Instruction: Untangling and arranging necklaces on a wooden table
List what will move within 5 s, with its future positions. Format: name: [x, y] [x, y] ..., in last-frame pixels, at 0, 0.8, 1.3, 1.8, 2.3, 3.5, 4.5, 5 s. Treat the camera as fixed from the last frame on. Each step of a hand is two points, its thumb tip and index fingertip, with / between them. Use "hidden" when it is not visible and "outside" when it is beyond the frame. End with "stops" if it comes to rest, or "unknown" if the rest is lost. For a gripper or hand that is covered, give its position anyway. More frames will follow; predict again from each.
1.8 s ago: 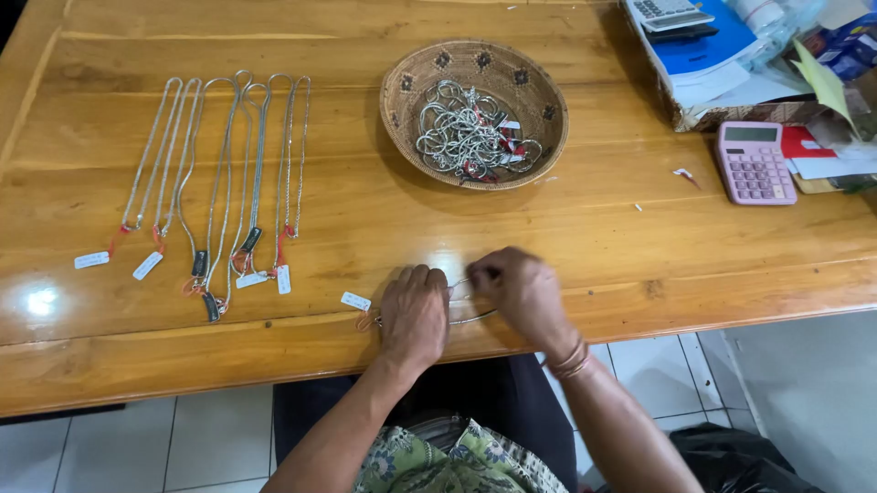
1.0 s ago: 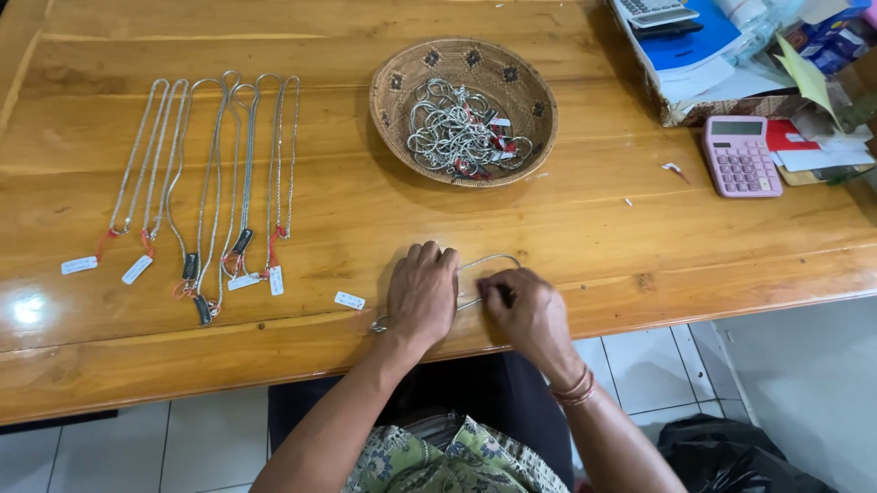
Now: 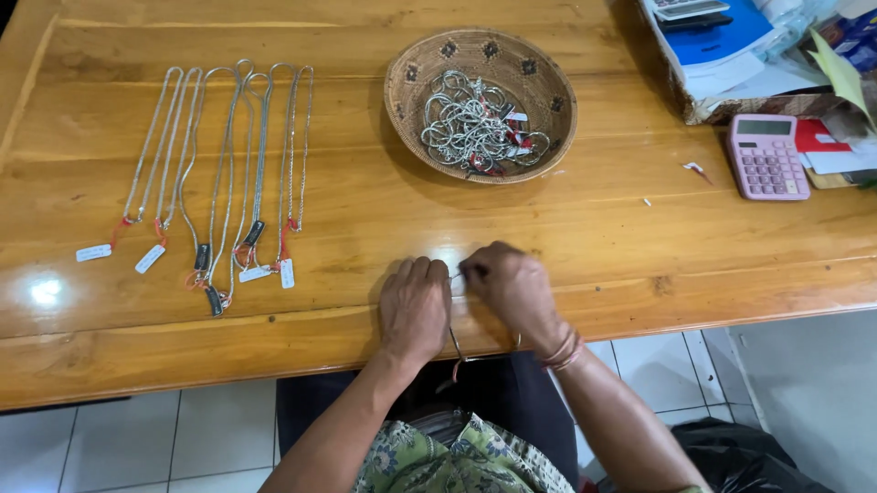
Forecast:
silver chain necklace with tags: [458, 329] [488, 298] [472, 277] [462, 272] [465, 283] [493, 259] stops
small maroon polishing cloth: [476, 273] [555, 255] [566, 268] [559, 289] hidden [578, 221] [571, 262] [510, 281]
left hand: [438, 280]/[441, 283] [446, 282]/[440, 284] [407, 217]/[407, 213] [470, 336]/[463, 325] [469, 323]/[469, 322] [421, 291]/[415, 293] [421, 321]/[419, 298] [423, 320]/[421, 298]
right hand: [470, 275]/[466, 267] [548, 260]/[549, 256] [575, 268]/[562, 266] [571, 279]/[557, 273] [505, 299]/[498, 298] [555, 222]/[560, 227] [563, 266]/[556, 248] [513, 279]/[508, 263]

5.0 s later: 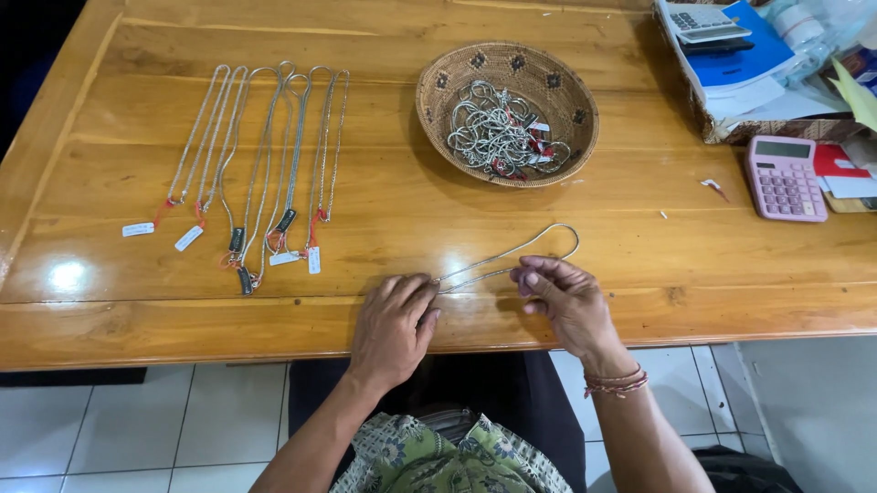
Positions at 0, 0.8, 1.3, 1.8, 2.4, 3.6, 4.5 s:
silver chain necklace with tags: [504, 260] [499, 265] [512, 255] [519, 254] [526, 251] [462, 278] [472, 274]
small maroon polishing cloth: [525, 279] [478, 318] [492, 276] [456, 276] [462, 270] [487, 259] [503, 253]
left hand: [439, 311]/[438, 290] [473, 320]/[475, 315] [435, 284]/[430, 281] [434, 284]/[429, 284] [436, 285]/[428, 285] [434, 289]/[428, 290] [442, 276]/[436, 283]
right hand: [528, 277]/[524, 262] [474, 329]/[477, 294] [470, 272]/[471, 265] [444, 278]/[444, 271] [447, 278]/[451, 272] [472, 264]/[473, 256] [483, 258]/[483, 249]

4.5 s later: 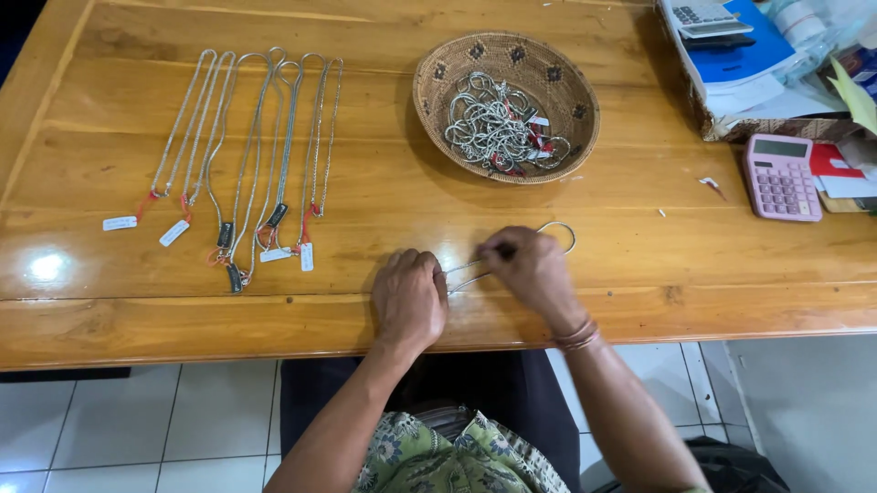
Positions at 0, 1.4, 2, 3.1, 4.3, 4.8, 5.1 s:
silver chain necklace with tags: [471, 271] [489, 266] [498, 261] [469, 264] [488, 265] [477, 265] [451, 266]
small maroon polishing cloth: [503, 251] [507, 256] [543, 245] [531, 243] [556, 247] [556, 245] [507, 269]
left hand: [441, 273]/[434, 280] [474, 263]/[472, 261] [460, 256]/[465, 258] [435, 251]/[427, 253] [468, 242]/[463, 245] [446, 241]/[441, 247] [417, 241]/[415, 242]
right hand: [483, 255]/[483, 246] [493, 262]/[496, 253] [529, 247]/[528, 240] [519, 248]/[520, 243] [542, 250]/[545, 246] [546, 246]/[544, 241] [501, 272]/[500, 265]

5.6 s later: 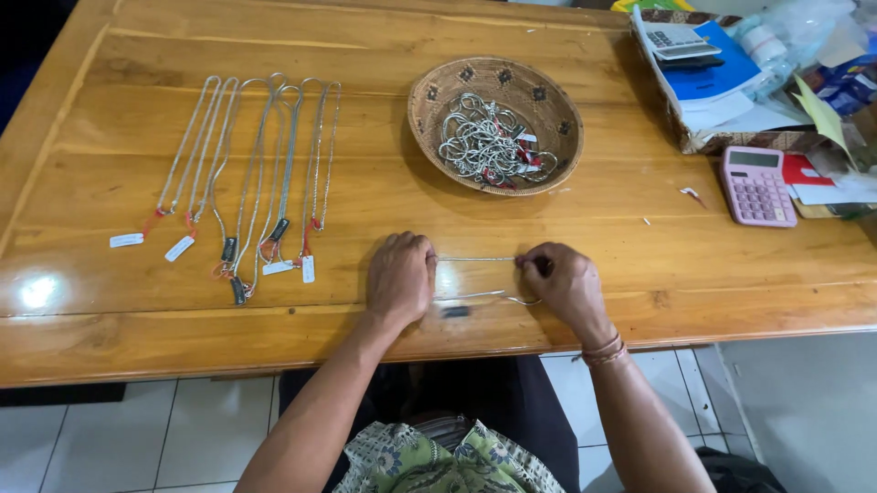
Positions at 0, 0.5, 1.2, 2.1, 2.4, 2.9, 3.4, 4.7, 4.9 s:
silver chain necklace with tags: [463, 278] [457, 279] [447, 282] [468, 280] [449, 281] [495, 281] [478, 281] [478, 281] [485, 281]
small maroon polishing cloth: [539, 264] [492, 256] [473, 258] [535, 256] [478, 264] [553, 283] [542, 265] [541, 253] [563, 253]
left hand: [433, 262]/[426, 266] [432, 268]/[424, 271] [427, 272]/[423, 272] [424, 273]/[418, 274] [425, 272]/[418, 274] [486, 268]/[482, 257] [453, 277]/[446, 278] [449, 281]/[441, 283] [453, 275]/[453, 269]
right hand: [527, 266]/[526, 259] [481, 260]/[483, 256] [459, 258]/[457, 252] [526, 260]/[526, 258] [469, 267]/[467, 262] [538, 278]/[537, 272] [532, 263]/[534, 258] [533, 257]/[532, 253] [561, 256]/[561, 252]

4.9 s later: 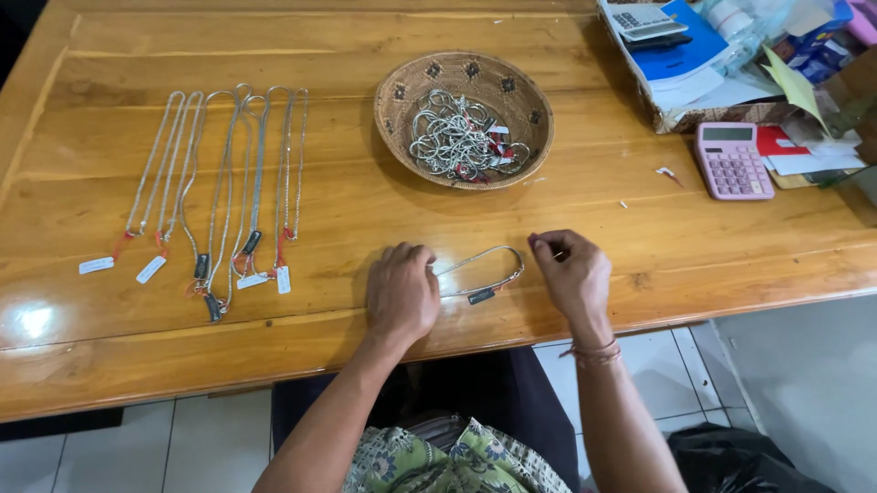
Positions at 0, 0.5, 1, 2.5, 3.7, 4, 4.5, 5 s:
silver chain necklace with tags: [463, 277] [458, 279] [459, 280] [445, 283] [440, 292] [512, 293] [497, 337] [457, 331]
small maroon polishing cloth: [539, 242] [529, 262] [512, 253] [457, 271] [565, 267] [524, 300] [533, 330] [486, 331]
left hand: [430, 273]/[430, 267] [442, 272]/[436, 275] [439, 276]/[433, 280] [441, 274]/[433, 278] [521, 264]/[515, 268] [526, 291]/[522, 289] [497, 329]/[491, 339] [463, 333]/[458, 335]
right hand: [537, 246]/[536, 242] [517, 259]/[518, 254] [504, 258]/[503, 255] [451, 279]/[451, 272] [576, 260]/[561, 257] [508, 307]/[499, 303] [512, 328]/[501, 337] [492, 332]/[485, 313]

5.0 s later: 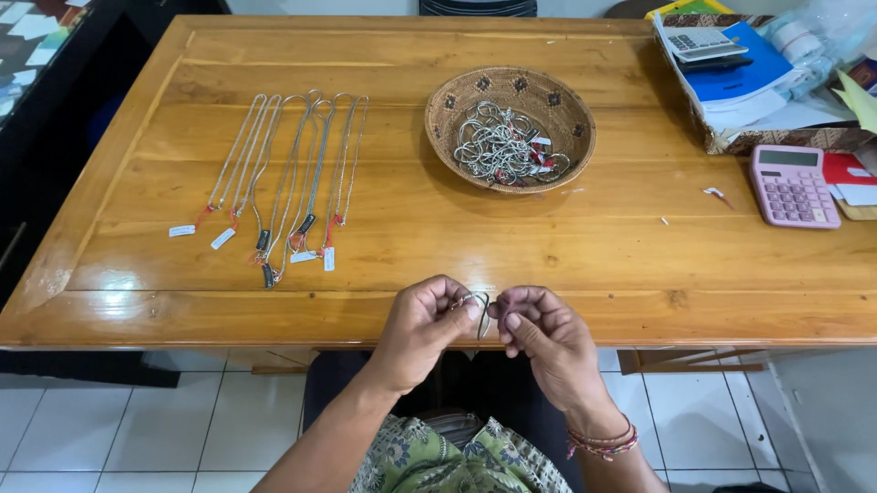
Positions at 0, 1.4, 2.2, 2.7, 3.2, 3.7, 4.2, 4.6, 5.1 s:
small maroon polishing cloth: [504, 315] [508, 336] [494, 346] [498, 335] [501, 343] [502, 346] [515, 344] [509, 346] [508, 350]
left hand: [480, 309]/[475, 311] [488, 332]/[470, 322] [490, 338]/[478, 325] [495, 343]/[486, 320] [472, 332]/[464, 316] [487, 333]/[472, 319] [494, 341]/[476, 325] [485, 328]/[479, 324] [488, 331]/[478, 334]
right hand: [509, 316]/[505, 298] [505, 344]/[523, 341] [498, 355]/[488, 328] [509, 329]/[500, 322] [522, 354]/[521, 350] [511, 366]/[510, 331] [536, 342]/[537, 334] [524, 337]/[527, 334] [520, 342]/[524, 345]

